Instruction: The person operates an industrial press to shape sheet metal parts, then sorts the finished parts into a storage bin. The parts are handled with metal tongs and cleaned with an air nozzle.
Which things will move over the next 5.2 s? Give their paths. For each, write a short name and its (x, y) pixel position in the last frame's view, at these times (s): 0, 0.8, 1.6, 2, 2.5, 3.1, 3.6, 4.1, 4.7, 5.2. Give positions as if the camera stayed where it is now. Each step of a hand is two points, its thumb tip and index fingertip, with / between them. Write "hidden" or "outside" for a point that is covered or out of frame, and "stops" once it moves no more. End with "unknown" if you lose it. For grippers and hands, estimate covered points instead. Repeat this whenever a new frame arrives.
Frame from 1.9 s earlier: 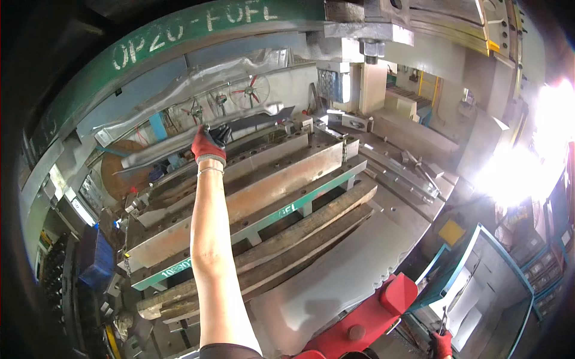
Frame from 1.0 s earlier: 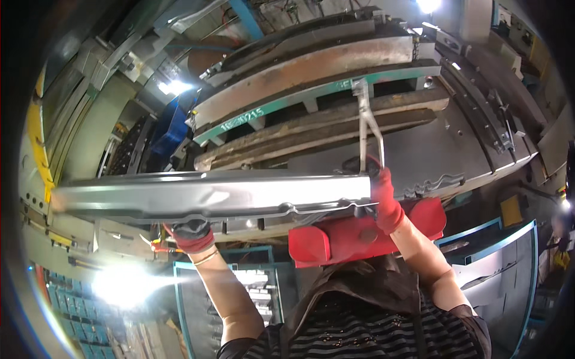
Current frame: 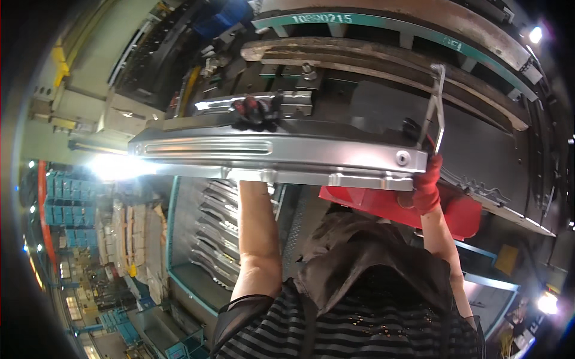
metal tongs: (435, 109) (382, 92) (362, 96) (365, 96) (385, 94) (341, 85) (367, 92) (462, 141) (518, 216) (520, 214)
stamped sheet metal part: (279, 155) (311, 183) (317, 185) (316, 191) (306, 186) (242, 105) (247, 115) (252, 107) stops
sheet metal part: (413, 130) (413, 130) (413, 130) (413, 130) (413, 130) (413, 130) (413, 130) (413, 130) (413, 130) (434, 116)
left hand: (254, 127)/(246, 110) (300, 171)/(292, 158) (314, 179)/(309, 166) (315, 183)/(311, 168) (278, 184)/(284, 172) (224, 118)/(227, 121) (229, 114)/(223, 127) (243, 116)/(233, 114) (406, 141)/(421, 161) (390, 112)/(404, 111)
right hand: (421, 156)/(421, 138) (383, 139)/(380, 126) (366, 145)/(364, 133) (369, 152)/(367, 143) (384, 140)/(385, 132) (335, 116)/(338, 113) (362, 124)/(359, 121) (450, 178)/(458, 163) (495, 241)/(504, 234) (497, 245)/(502, 241)

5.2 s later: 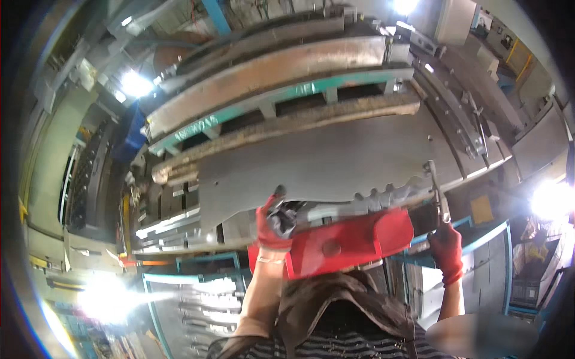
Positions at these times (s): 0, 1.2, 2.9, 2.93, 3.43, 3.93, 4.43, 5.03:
metal tongs: (438, 193) (333, 23) hidden hidden hidden hidden hidden (432, 282)
sheet metal part: (310, 172) (234, 50) (236, 42) (236, 42) (236, 42) (236, 42) (236, 42) (234, 25)
left hand: (265, 198)/(276, 189) (207, 64)/(211, 64) (271, 265)/(266, 257) (272, 264)/(266, 256) (273, 273)/(263, 257) (242, 268)/(252, 262) (196, 85)/(217, 84) (230, 16)/(243, 14)
right hand: (431, 234)/(435, 227) (345, 41)/(344, 32) (400, 233)/(397, 235) (400, 232)/(398, 236) (399, 234)/(396, 237) (399, 234)/(396, 235) (402, 239)/(401, 234) (414, 290)/(420, 288)

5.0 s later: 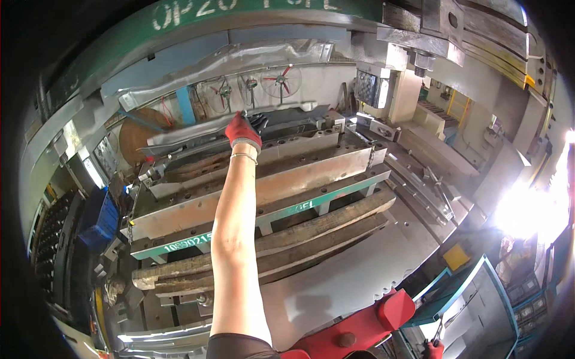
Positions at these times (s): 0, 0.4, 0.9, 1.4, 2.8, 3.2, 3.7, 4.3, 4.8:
metal tongs: (439, 329) (442, 262) (400, 262) (421, 272) (431, 266) (367, 146) (343, 127) (398, 191) (443, 272)
sheet metal part: (234, 124) (187, 216) (168, 346) (171, 341) stops
sheet metal part: (341, 283) (341, 283) (341, 283) (341, 283) (325, 273) (249, 175) (241, 158) (233, 141) (245, 136)
left hand: (232, 113)/(244, 112) (137, 229)/(151, 222) (138, 348)/(145, 349) (172, 350)/(174, 353) (278, 321)/(281, 313) (225, 227)/(229, 215) (226, 179)/(234, 178) (192, 145)/(202, 141) (182, 275)/(181, 262)
right hand: (426, 341)/(430, 338) (433, 287)/(433, 278) (402, 290)/(400, 280) (416, 303)/(419, 290) (436, 301)/(436, 284) (371, 182)/(369, 166) (348, 154)/(349, 152) (406, 231)/(409, 211) (429, 294)/(432, 287)

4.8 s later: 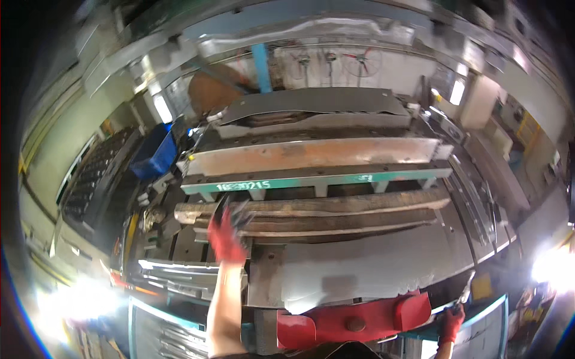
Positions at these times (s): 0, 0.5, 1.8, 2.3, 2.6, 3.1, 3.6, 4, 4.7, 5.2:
metal tongs: (466, 290) (424, 299) (430, 302) (442, 316) (432, 350) (466, 290) (432, 262) (436, 270) (405, 252) (401, 254)
sheet metal part: (314, 101) (314, 101) (314, 101) (305, 94) (303, 96) (276, 153) (234, 305) (220, 320) (194, 313) (171, 286)
left hand: (224, 215)/(226, 204) (280, 328)/(278, 320) (251, 302)/(249, 304) (289, 96)/(305, 106) (303, 78)/(313, 82) (240, 177)/(246, 169) (209, 259)/(214, 251) (207, 279)/(205, 272) (188, 288)/(181, 286) (167, 294)/(162, 293)
right hand: (445, 308)/(451, 303) (413, 313)/(412, 312) (418, 314)/(418, 311) (429, 325)/(428, 326) (416, 358)/(424, 358) (440, 308)/(447, 305) (416, 293)/(421, 283) (420, 296)/(420, 293) (397, 282)/(397, 273) (391, 281)/(392, 271)

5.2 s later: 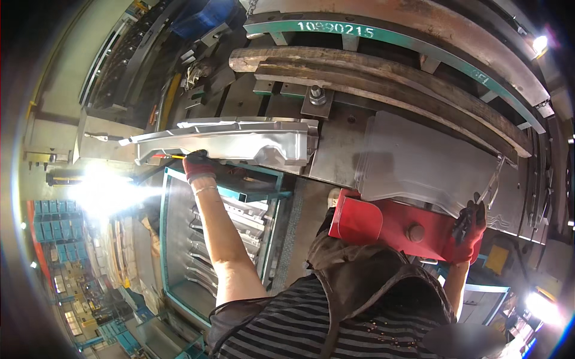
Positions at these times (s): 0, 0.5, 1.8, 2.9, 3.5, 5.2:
metal tongs: (491, 184) (502, 208) (507, 259) hidden (536, 50) (467, 246)
sheet metal part: (220, 144) (240, 134) stops
sheet metal part: (431, 169) (431, 169) (457, 153) outside outside outside
left hand: (211, 154)/(205, 153) (229, 151)/(215, 148) (421, 160)/(429, 158) outside outside (309, 199)/(299, 185)
right hand: (472, 207)/(475, 195) (472, 225)/(479, 214) (482, 288)/(491, 277) (540, 84)/(538, 84) (542, 95)/(544, 88) (461, 247)/(459, 246)

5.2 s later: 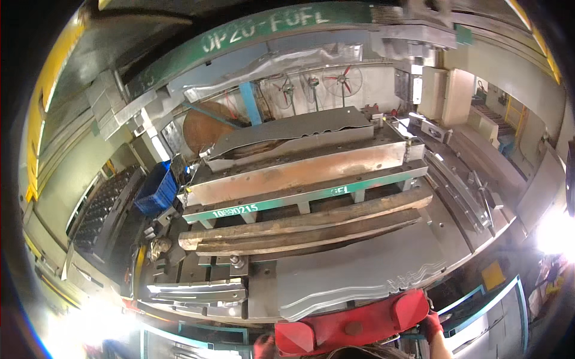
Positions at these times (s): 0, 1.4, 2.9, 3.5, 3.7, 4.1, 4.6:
metal tongs: (429, 305) (427, 296) (456, 319) (450, 314) (450, 312) (456, 303) (443, 245)
sheet metal part: (292, 128) hidden (289, 124) (260, 152) (261, 153) (258, 153) (259, 244)
left hand: (267, 336)/(255, 327) (287, 340)/(282, 328) (291, 111)/(301, 110) (286, 152)/(268, 140) (281, 156)/(273, 143) (259, 165)/(253, 160) (209, 267)/(210, 249)
right hand: (423, 310)/(422, 311) (420, 306)/(417, 308) (441, 333)/(443, 334) (436, 333)/(439, 331) (435, 330)/(438, 328) (439, 324)/(446, 317) (431, 286)/(436, 273)

